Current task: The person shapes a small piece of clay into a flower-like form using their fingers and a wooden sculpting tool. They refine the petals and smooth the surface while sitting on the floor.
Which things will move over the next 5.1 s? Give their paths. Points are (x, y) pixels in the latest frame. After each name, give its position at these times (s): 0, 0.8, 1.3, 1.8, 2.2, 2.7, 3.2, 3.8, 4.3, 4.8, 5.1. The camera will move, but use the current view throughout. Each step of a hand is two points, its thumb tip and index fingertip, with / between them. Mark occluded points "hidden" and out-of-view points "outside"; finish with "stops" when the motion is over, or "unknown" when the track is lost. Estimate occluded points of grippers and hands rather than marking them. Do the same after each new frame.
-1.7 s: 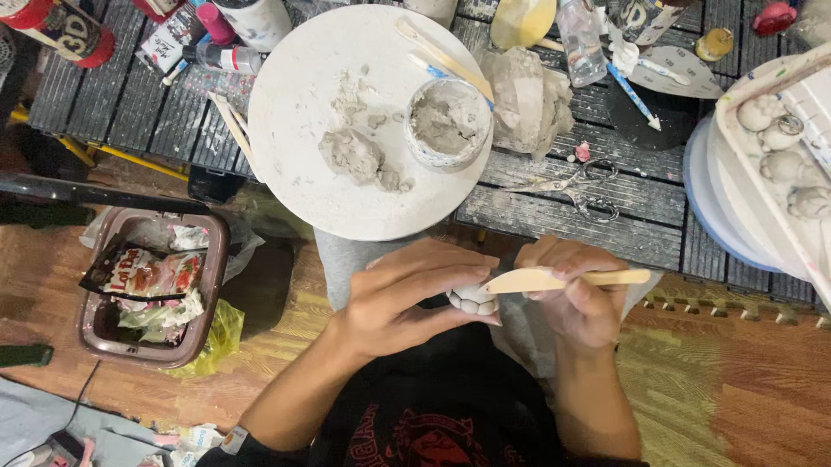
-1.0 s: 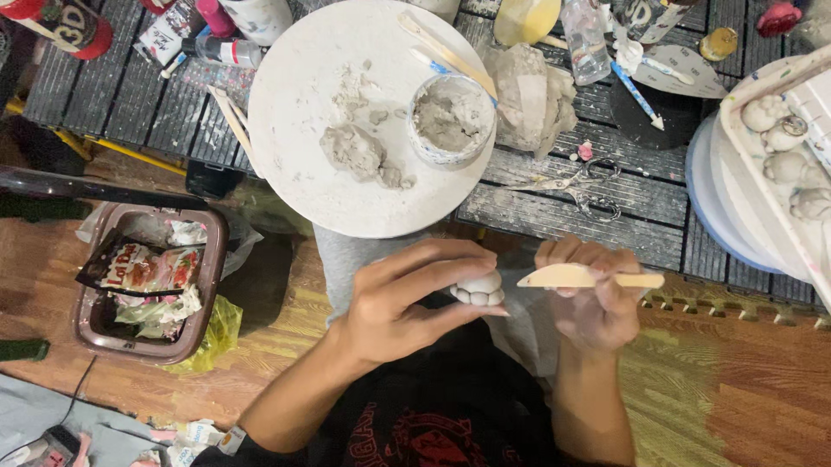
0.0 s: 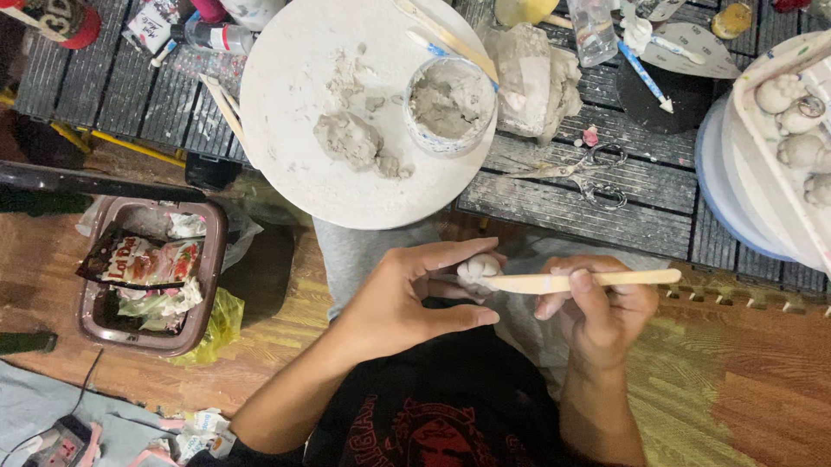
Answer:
small grey flower-shaped clay piece: (478, 274) (477, 284) (492, 331) (489, 310) (489, 293) (447, 256) (435, 241) (431, 241) (440, 242) (436, 237) (449, 245)
wooden sculpting knife: (580, 280) (613, 295) (624, 295) (569, 313) (577, 282) (595, 174) (505, 94) (606, 143) (630, 198) (614, 244) (605, 251)
left hand: (487, 321)/(495, 241) (487, 312)/(495, 269) (490, 344)/(500, 299) (488, 331)/(472, 297) (479, 328)/(488, 304) (454, 278)/(449, 237) (446, 261)/(440, 224) (437, 255)/(425, 222) (450, 270)/(443, 203) (458, 258)/(444, 201) (463, 275)/(460, 218)
right hand: (583, 273)/(561, 273) (632, 294)/(599, 294) (636, 318)/(608, 302) (488, 353)/(533, 328) (505, 326)/(557, 289) (585, 185)/(564, 160) (481, 87)/(473, 90) (632, 133)/(582, 129) (647, 202)/(628, 191) (622, 243)/(600, 240) (601, 243)/(580, 243)

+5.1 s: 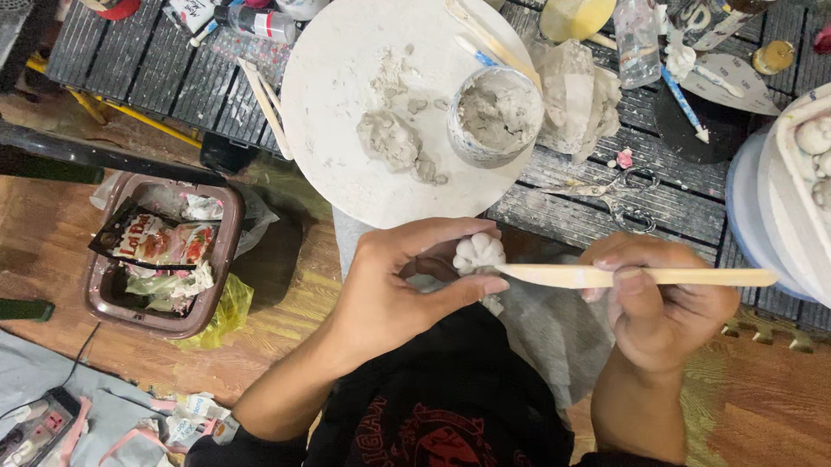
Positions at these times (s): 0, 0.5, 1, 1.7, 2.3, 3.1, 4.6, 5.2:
small grey flower-shaped clay piece: (479, 256) (489, 263) (476, 259) (470, 256) (480, 257) (481, 268) (488, 280) (491, 286)
wooden sculpting knife: (636, 276) (643, 273) (653, 212) (611, 179) (632, 257) (623, 257) (650, 293) (633, 286)
left hand: (492, 287)/(492, 230) (498, 304)/(500, 232) (485, 297)/(488, 229) (476, 290)/(479, 228) (483, 289)/(495, 225) (486, 299)/(498, 241) (492, 319)/(501, 252) (496, 326)/(507, 260)
right hand: (634, 268)/(609, 265) (642, 264)/(621, 261) (649, 201)/(637, 195) (615, 173)/(612, 159) (639, 261)/(614, 251) (626, 257)/(604, 251) (670, 300)/(640, 282) (660, 293)/(631, 276)

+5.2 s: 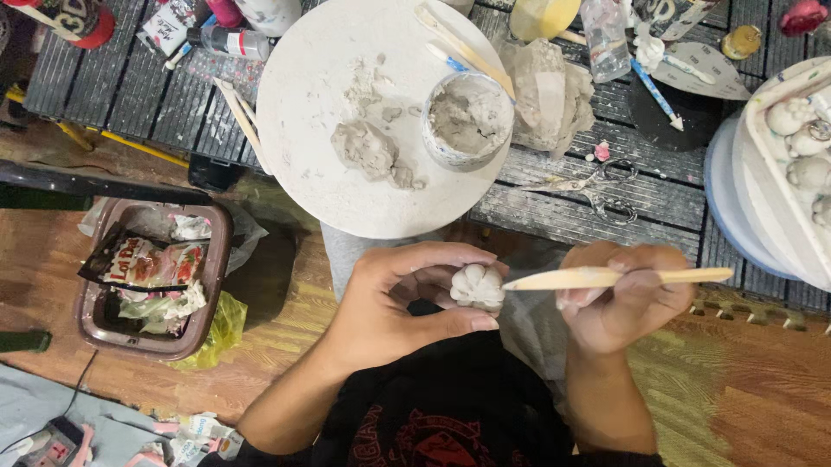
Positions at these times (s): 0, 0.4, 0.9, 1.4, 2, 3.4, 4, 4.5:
small grey flower-shaped clay piece: (476, 287) (477, 295) (477, 287) (475, 278) (473, 270) (488, 296) (492, 309) (491, 312)
wooden sculpting knife: (617, 278) (620, 281) (624, 282) (621, 265) (579, 325) (611, 310) (643, 338) (654, 365)
left hand: (483, 326)/(491, 260) (480, 327)/(494, 270) (482, 324)/(495, 267) (483, 306)/(489, 258) (448, 282)/(454, 218) (487, 324)/(493, 271) (490, 341)/(495, 283) (492, 348)/(496, 289)
right hand: (643, 283)/(615, 268) (650, 286)/(611, 272) (638, 286)/(608, 271) (632, 258)/(611, 257) (592, 334)/(581, 311) (628, 310)/(618, 303) (640, 342)/(642, 329) (638, 364)/(649, 353)

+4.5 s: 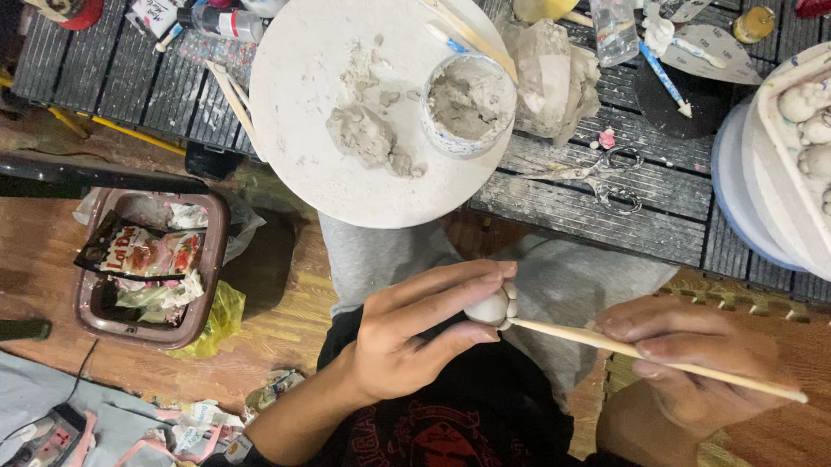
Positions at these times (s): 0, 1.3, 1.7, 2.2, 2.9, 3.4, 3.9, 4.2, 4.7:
small grey flower-shaped clay piece: (491, 304) (491, 317) (486, 310) (489, 316) (498, 323) stops
wooden sculpting knife: (656, 357) (652, 396) (618, 399) (576, 370) (628, 365) (632, 355) (637, 369) stops
left hand: (491, 340)/(496, 279) (485, 350)/(496, 290) (482, 338)/(492, 279) (470, 326)/(497, 283) (485, 341)/(503, 293) (483, 363)/(500, 301) (495, 366)/(500, 311) (496, 364)/(498, 309) (505, 364)/(504, 311)
right hand: (639, 356)/(651, 345) (633, 389)/(654, 374) (607, 403)/(622, 391) (584, 386)/(590, 370) (641, 371)/(636, 362) (645, 357)/(636, 352) (646, 369)/(644, 360) (647, 364)/(645, 357) (653, 364)/(646, 363)

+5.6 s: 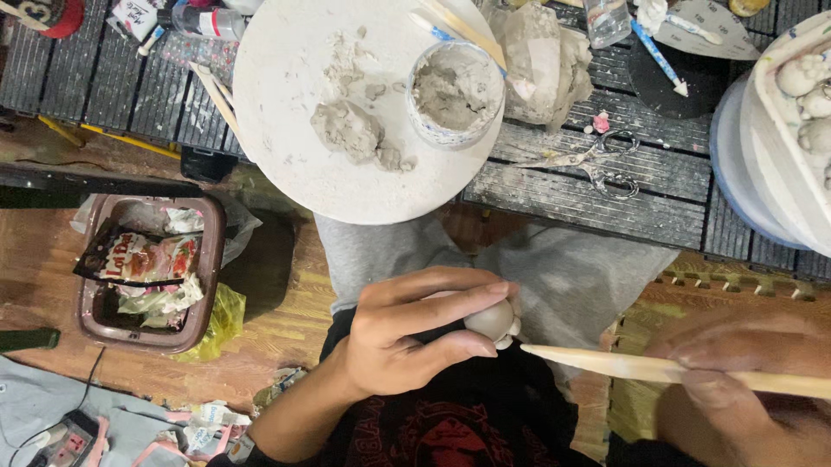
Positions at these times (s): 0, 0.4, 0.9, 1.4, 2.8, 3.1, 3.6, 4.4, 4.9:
small grey flower-shaped clay piece: (493, 320) (491, 323) (495, 329) (497, 345) (473, 350) (472, 358) (457, 313) (479, 352) (478, 334)
wooden sculpting knife: (688, 374) (680, 377) (693, 333) (669, 304) (648, 388) (613, 385) (599, 368) (600, 366) (628, 375)
left hand: (488, 351)/(493, 289) (490, 358)/(498, 294) (491, 360)/(505, 304) (488, 373)/(508, 324) (460, 389)/(475, 330) (443, 394)/(467, 331) (423, 318)/(448, 278) (439, 349)/(483, 327) (465, 384)/(493, 298)
right hand: (673, 372)/(673, 356) (634, 382)/(636, 352) (660, 326)/(664, 320) (625, 322)/(623, 301) (646, 371)/(651, 354) (635, 387)/(625, 370) (624, 381)/(615, 355) (616, 384)/(605, 364) (632, 397)/(617, 378)

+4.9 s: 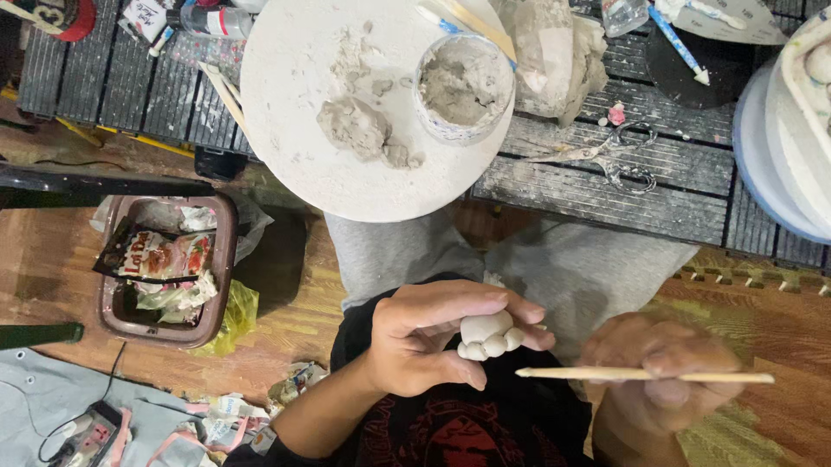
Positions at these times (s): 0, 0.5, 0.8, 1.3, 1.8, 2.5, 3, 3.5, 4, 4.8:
small grey flower-shaped clay piece: (488, 333) (490, 317) (491, 322) (494, 325) (493, 341) (488, 341) (483, 342) (487, 351) (487, 350) (481, 349)
wooden sculpting knife: (644, 375) (667, 388) (692, 380) (675, 331) (651, 320) (662, 323) (662, 384) (656, 389) (672, 386) (622, 402)
left hand: (475, 383)/(503, 296) (497, 355)/(498, 301) (500, 362)/(506, 300) (497, 349)/(514, 300) (505, 377)/(521, 327) (498, 371)/(505, 328) (507, 379)/(485, 322) (508, 377)/(490, 337) (506, 366)/(500, 346) (503, 390)/(480, 331)
right hand: (648, 398)/(633, 378) (685, 400)/(672, 369) (697, 374)/(679, 356) (667, 303)/(655, 309) (654, 291)/(645, 297) (662, 298)/(651, 299) (694, 364)/(677, 359) (696, 375)/(679, 365) (687, 364)/(663, 368) (651, 402)/(638, 386)

